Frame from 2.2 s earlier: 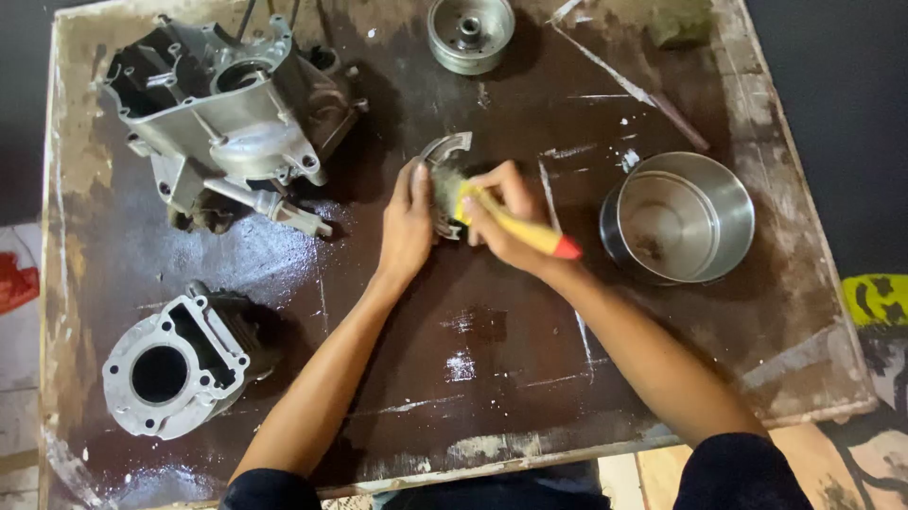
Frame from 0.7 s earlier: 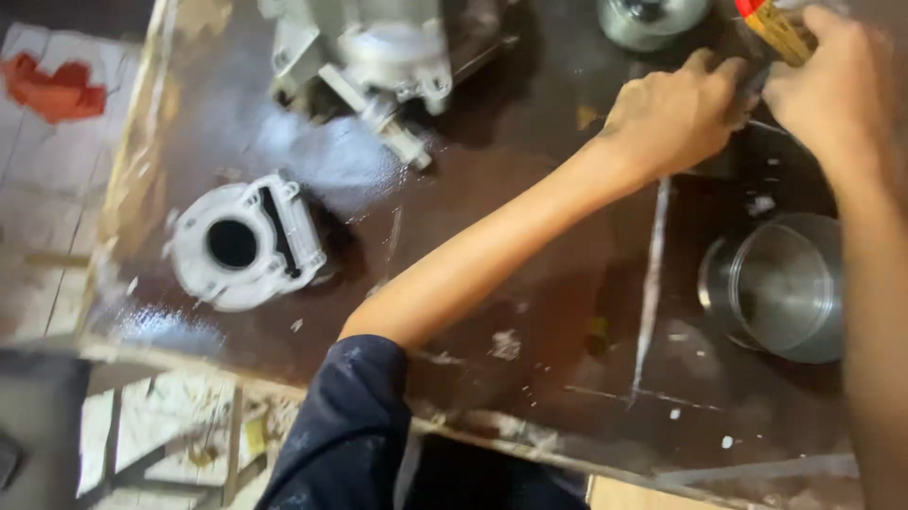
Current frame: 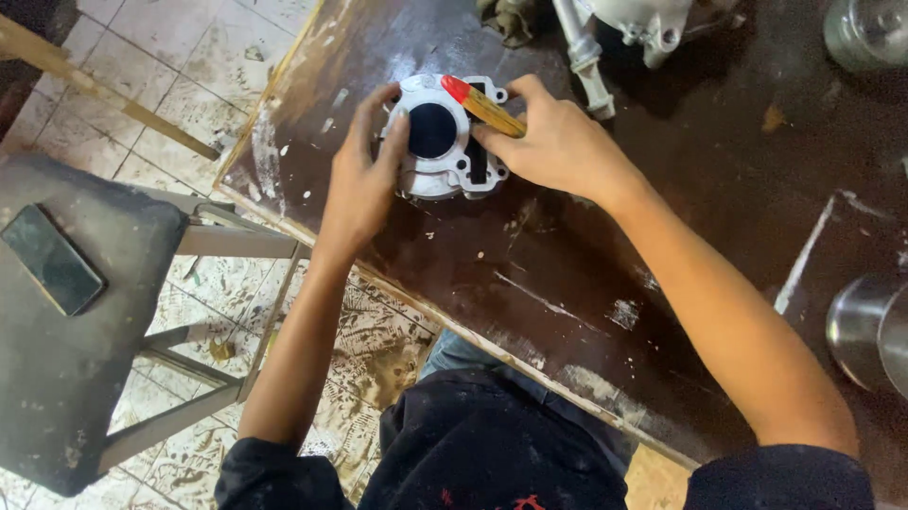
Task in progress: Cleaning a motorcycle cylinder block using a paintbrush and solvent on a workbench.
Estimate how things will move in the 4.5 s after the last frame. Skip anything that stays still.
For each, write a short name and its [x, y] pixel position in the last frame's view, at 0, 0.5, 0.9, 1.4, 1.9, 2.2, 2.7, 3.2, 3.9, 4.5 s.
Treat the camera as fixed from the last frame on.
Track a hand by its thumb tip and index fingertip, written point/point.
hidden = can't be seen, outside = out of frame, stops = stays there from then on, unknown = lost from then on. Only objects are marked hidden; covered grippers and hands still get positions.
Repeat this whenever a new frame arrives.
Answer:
yellow paintbrush with red tip: [494, 116] [583, 163] [753, 186] outside outside outside outside outside stops
finned aluminium cylinder block: [443, 136] [557, 168] [731, 197] [849, 193] [860, 203] [841, 202] [827, 190] stops
left hand: [404, 122]/[396, 90] [520, 151]/[525, 92] [675, 175]/[715, 116] [779, 162]/[825, 116] [807, 201]/[781, 185] [765, 258]/[780, 186] [749, 251]/[801, 142] [741, 256]/[814, 118] [745, 259]/[809, 93] [744, 258]/[811, 96]
right hand: [484, 139]/[520, 91] [581, 186]/[604, 142] [748, 206]/[782, 170] outside outside outside [901, 151]/[886, 144] [886, 155]/[872, 153] [858, 168]/[871, 147] [891, 152]/[893, 131]

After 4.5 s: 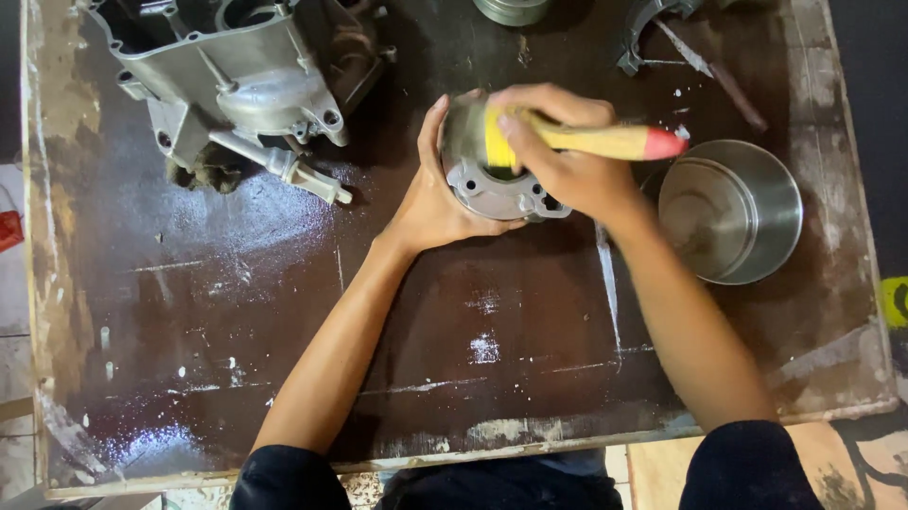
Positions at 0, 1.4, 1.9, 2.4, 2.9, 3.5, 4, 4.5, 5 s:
yellow paintbrush with red tip: [562, 137] [644, 142] [646, 138] [643, 149] [637, 156] [618, 145] [615, 147] [638, 146] [641, 132]
left hand: [515, 229]/[439, 96] [516, 231]/[469, 115] [514, 232]/[474, 117] [512, 227]/[479, 162] [510, 226]/[479, 165] [499, 222]/[468, 181] [495, 223]/[468, 180] [494, 228]/[452, 147] [493, 227]/[453, 146]
right hand: [516, 108]/[508, 90] [590, 119]/[580, 110] [588, 132]/[573, 120] [575, 164]/[563, 148] [570, 172]/[558, 147] [550, 152]/[538, 138] [547, 161]/[538, 150] [564, 168]/[554, 151] [581, 143]/[572, 129]

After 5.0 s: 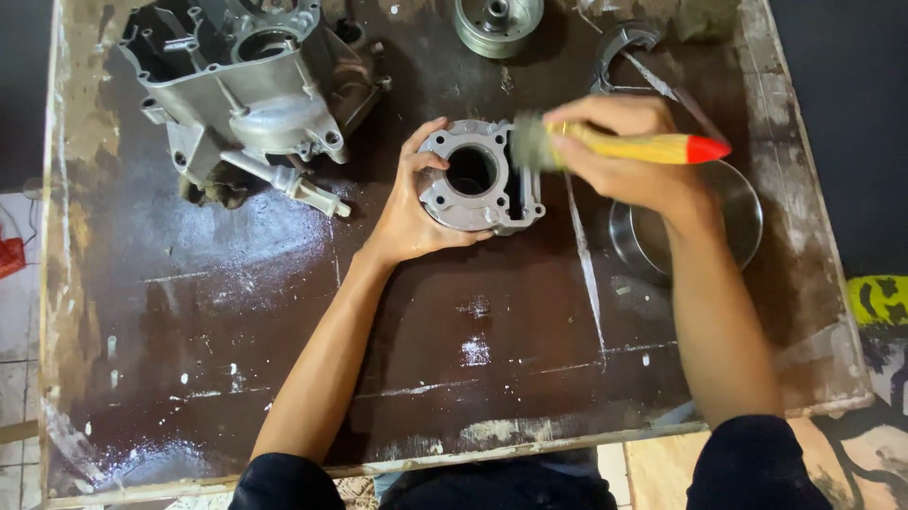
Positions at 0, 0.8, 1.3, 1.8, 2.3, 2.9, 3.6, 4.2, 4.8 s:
yellow paintbrush with red tip: [610, 146] [616, 143] [591, 157] [571, 173] [526, 167] [527, 135] [503, 152] [549, 189] [576, 174]
left hand: [483, 236]/[444, 163] [483, 237]/[441, 157] [485, 239]/[442, 157] [484, 241]/[445, 158] [484, 242]/[432, 137] [484, 242]/[415, 117] [486, 242]/[390, 120] [485, 240]/[425, 117] [487, 238]/[442, 129]
right hand: [558, 157]/[549, 145] [572, 130]/[564, 116] [546, 142]/[535, 127] [520, 167]/[511, 148] [474, 169]/[468, 157] [461, 149]/[454, 140] [450, 174]/[440, 159] [498, 220]/[488, 202] [524, 177]/[522, 164]

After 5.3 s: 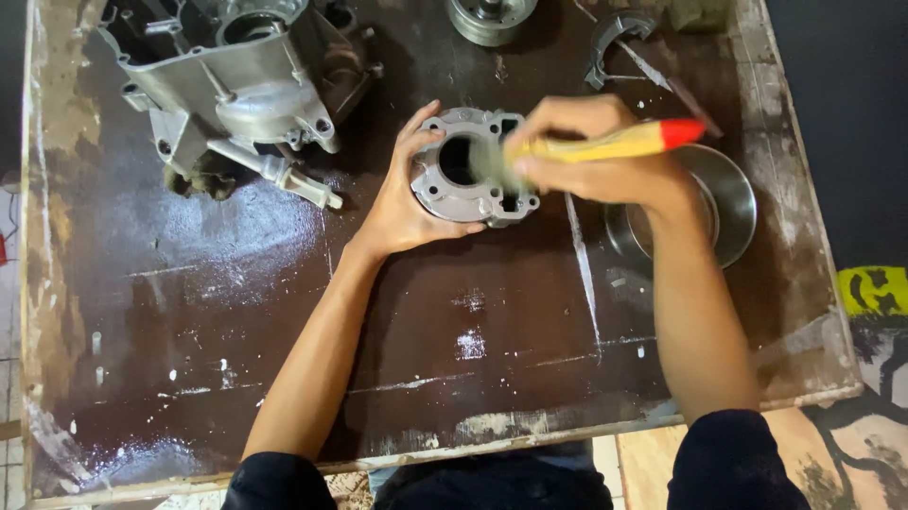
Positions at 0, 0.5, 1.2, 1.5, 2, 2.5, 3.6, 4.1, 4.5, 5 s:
yellow paintbrush with red tip: [575, 150] [567, 161] [488, 159] [485, 165] [540, 165] [575, 141] [585, 139] [573, 141] [565, 153] [528, 172]
left hand: [476, 233]/[441, 131] [474, 232]/[429, 123] [473, 234]/[401, 98] [469, 236]/[387, 103] [473, 230]/[409, 109] [470, 230]/[417, 106] [468, 232]/[421, 115] [469, 233]/[421, 117] [469, 234]/[420, 118] [469, 234]/[407, 111]
right hand: [522, 146]/[522, 131] [515, 160]/[516, 147] [439, 143]/[437, 121] [435, 174]/[425, 154] [489, 200]/[483, 189] [527, 129]/[532, 112] [529, 176]/[521, 162] [513, 169]/[507, 158] [510, 139]/[514, 130] [474, 175]/[473, 162]

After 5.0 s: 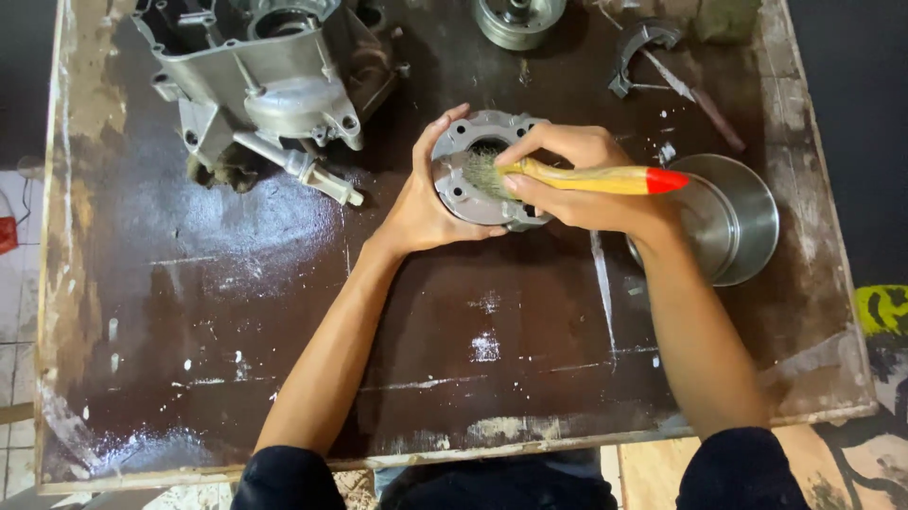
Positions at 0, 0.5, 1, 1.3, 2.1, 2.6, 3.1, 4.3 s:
yellow paintbrush with red tip: [565, 178] [533, 174] [510, 159] [517, 142] [562, 187] [583, 172] [786, 190] [601, 163]
left hand: [497, 237]/[446, 113] [496, 240]/[436, 108] [495, 237]/[423, 112] [495, 235]/[422, 112] [495, 241]/[426, 109] [496, 240]/[440, 111] [492, 238]/[440, 122] [494, 241]/[457, 120]
right hand: [510, 179]/[510, 166] [477, 173]/[474, 159] [456, 166]/[451, 145] [465, 140]/[463, 118] [510, 211]/[501, 195] [534, 166]/[534, 146] [724, 183]/[724, 172] [551, 165]/[546, 154]

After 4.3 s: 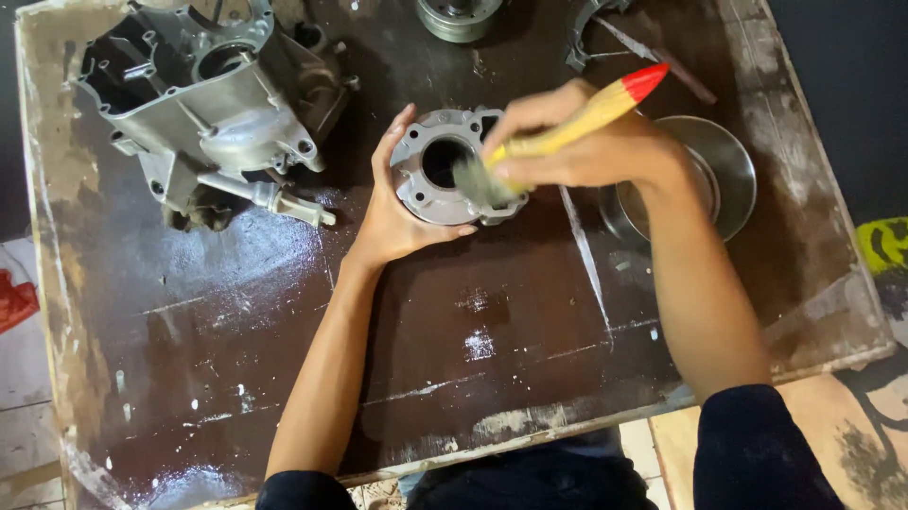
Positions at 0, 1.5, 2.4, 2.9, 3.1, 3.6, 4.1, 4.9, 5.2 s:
yellow paintbrush with red tip: [550, 142] [488, 153] [567, 141] [572, 107] [580, 100] [535, 128] [527, 151] [527, 159] [536, 150]
finned aluminium cylinder block: [457, 166] [451, 168] [459, 163] [467, 164] [459, 157] [436, 148] [454, 158] [451, 153] [452, 160]
left hand: [468, 236]/[404, 123] [468, 236]/[395, 116] [491, 221]/[458, 184] [505, 210]/[475, 199] [492, 194]/[451, 202] [408, 144]/[428, 156] [405, 165]/[416, 196] [407, 165]/[430, 181] [397, 157]/[413, 195]
right hand: [500, 152]/[495, 143] [438, 193]/[422, 175] [514, 168]/[505, 154] [518, 120]/[508, 109] [519, 127]/[507, 114] [476, 122]/[475, 108] [469, 171]/[461, 136] [471, 172]/[464, 149] [489, 121]/[493, 104]

